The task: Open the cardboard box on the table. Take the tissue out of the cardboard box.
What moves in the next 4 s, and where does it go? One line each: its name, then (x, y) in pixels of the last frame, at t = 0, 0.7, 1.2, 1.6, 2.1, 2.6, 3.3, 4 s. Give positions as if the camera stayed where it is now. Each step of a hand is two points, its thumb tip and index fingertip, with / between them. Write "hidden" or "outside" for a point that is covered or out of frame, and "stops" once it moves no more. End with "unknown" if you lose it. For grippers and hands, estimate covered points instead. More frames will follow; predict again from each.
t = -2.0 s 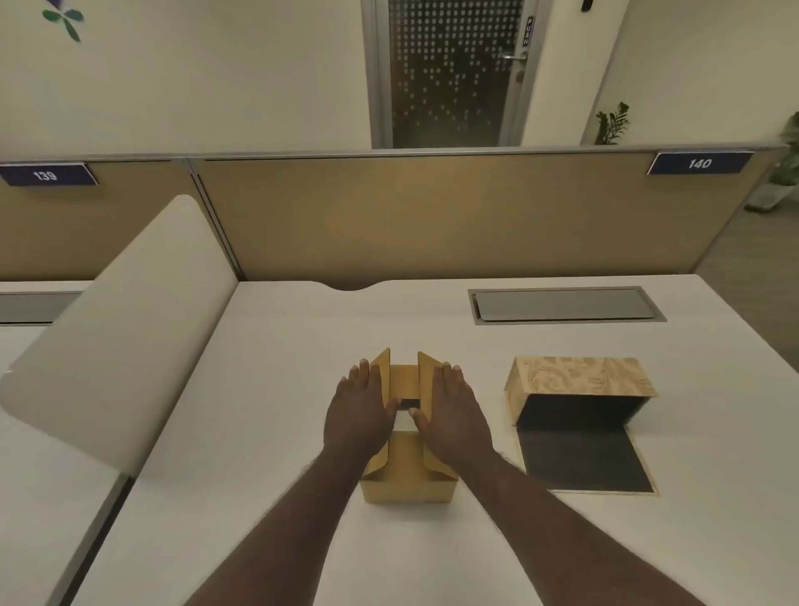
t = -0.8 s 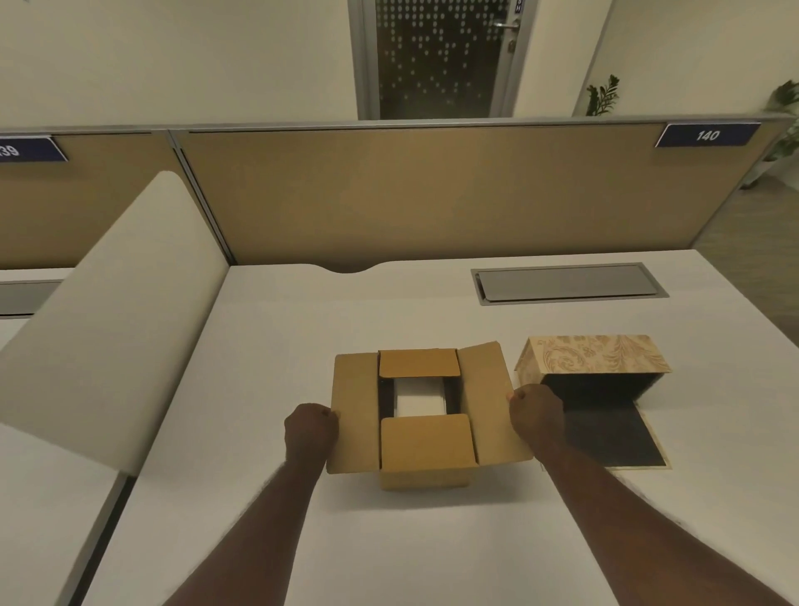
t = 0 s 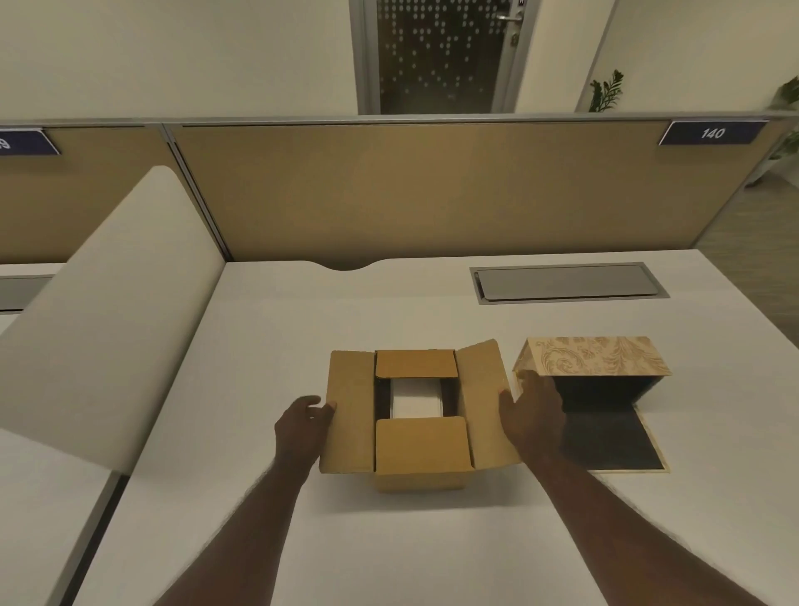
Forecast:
left hand: (329, 403)/(325, 406) (385, 368)/(388, 365) (393, 315)/(391, 318) (395, 312)/(391, 308) (393, 327)/(392, 325) (393, 334)/(382, 318) (409, 402)/(398, 423) (423, 393)/(405, 420)
right hand: (502, 386)/(518, 376) (432, 422)/(435, 419) (438, 472)/(438, 462) (438, 491)/(433, 462) (441, 484)/(435, 466) (413, 402)/(442, 386) (416, 409)/(428, 420) (419, 406)/(424, 420)

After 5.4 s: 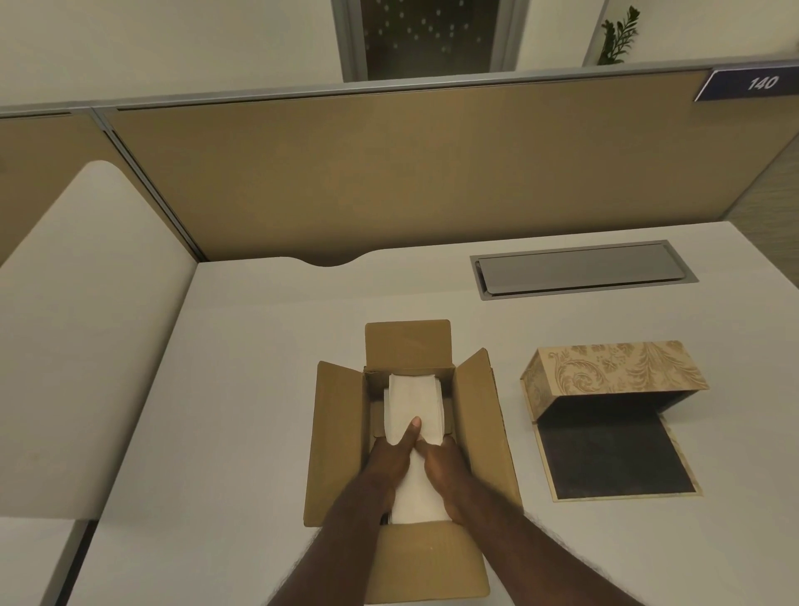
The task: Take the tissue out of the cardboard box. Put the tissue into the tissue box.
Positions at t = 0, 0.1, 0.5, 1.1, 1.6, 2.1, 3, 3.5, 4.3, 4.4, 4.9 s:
stack of white tissues: (417, 447) (417, 448) (417, 448) (415, 440) (413, 438) (420, 435) (693, 476) (785, 480) (703, 479) (702, 481) (682, 462)
left hand: (418, 419)/(418, 439) (418, 419)/(418, 439) (412, 410)/(416, 439) (410, 400)/(418, 430) (403, 398)/(413, 421) (414, 395)/(423, 404) (683, 414)/(678, 425) (774, 479)/(737, 484) (670, 483)/(593, 439) (659, 479)/(587, 436) (635, 462)/(608, 439)
right hand: (414, 429)/(426, 441) (414, 430)/(426, 441) (412, 422)/(413, 437) (408, 413)/(403, 427) (405, 407)/(403, 419) (422, 392)/(423, 390) (679, 417)/(636, 416) (767, 441)/(732, 436) (718, 465)/(708, 456) (726, 469)/(710, 458) (733, 458)/(710, 448)

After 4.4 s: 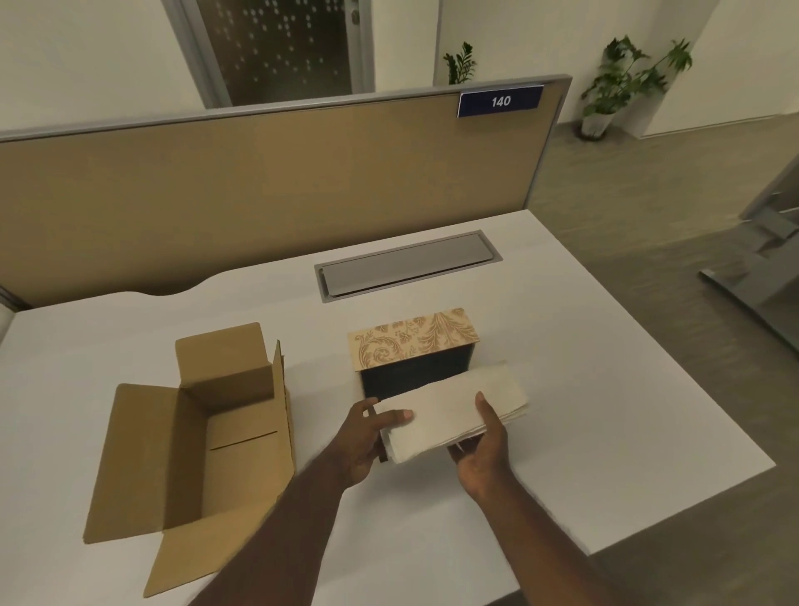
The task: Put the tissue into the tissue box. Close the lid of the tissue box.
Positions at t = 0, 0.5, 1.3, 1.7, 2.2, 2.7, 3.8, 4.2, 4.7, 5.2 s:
stack of white tissues: (451, 411) (448, 393) (436, 376) (428, 375) (427, 371) (428, 368) (430, 366) (438, 374) stops
floral patterned tissue box: (415, 360) (415, 360) (415, 360) (415, 360) (415, 360) (415, 360) (415, 363) (420, 372) (423, 372) (422, 379)
left hand: (414, 417)/(387, 400) (407, 409)/(401, 398) (393, 393)/(361, 396) (390, 394)/(358, 395) (387, 391)/(359, 394) (388, 393)/(358, 392) (387, 390)/(355, 343) (402, 399)/(364, 351) (403, 396)/(365, 355) (404, 415)/(370, 358)
right hand: (470, 398)/(473, 394) (484, 389)/(477, 386) (466, 381)/(467, 385) (456, 374)/(456, 389) (457, 370)/(458, 383) (460, 373)/(466, 379) (459, 370)/(455, 316) (470, 381)/(465, 331) (454, 395)/(458, 334) (461, 402)/(464, 343)

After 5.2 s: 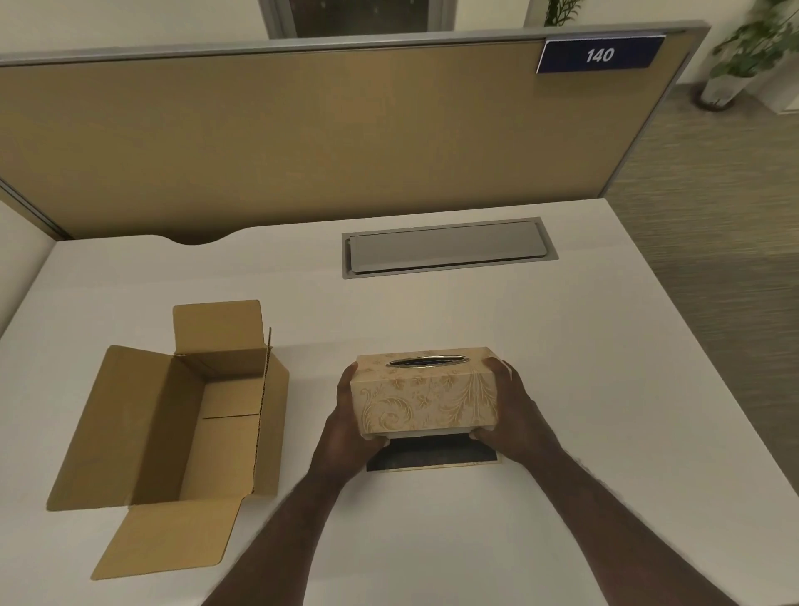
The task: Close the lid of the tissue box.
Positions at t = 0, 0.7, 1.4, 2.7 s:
floral patterned tissue box: (426, 400) (432, 405) (432, 417) (432, 425)
left hand: (398, 436)/(369, 368) (396, 436)/(365, 389) (395, 469)/(375, 425) (395, 476)/(369, 425)
right hand: (466, 432)/(485, 364) (461, 433)/(496, 370) (468, 464)/(485, 419) (475, 472)/(487, 434)

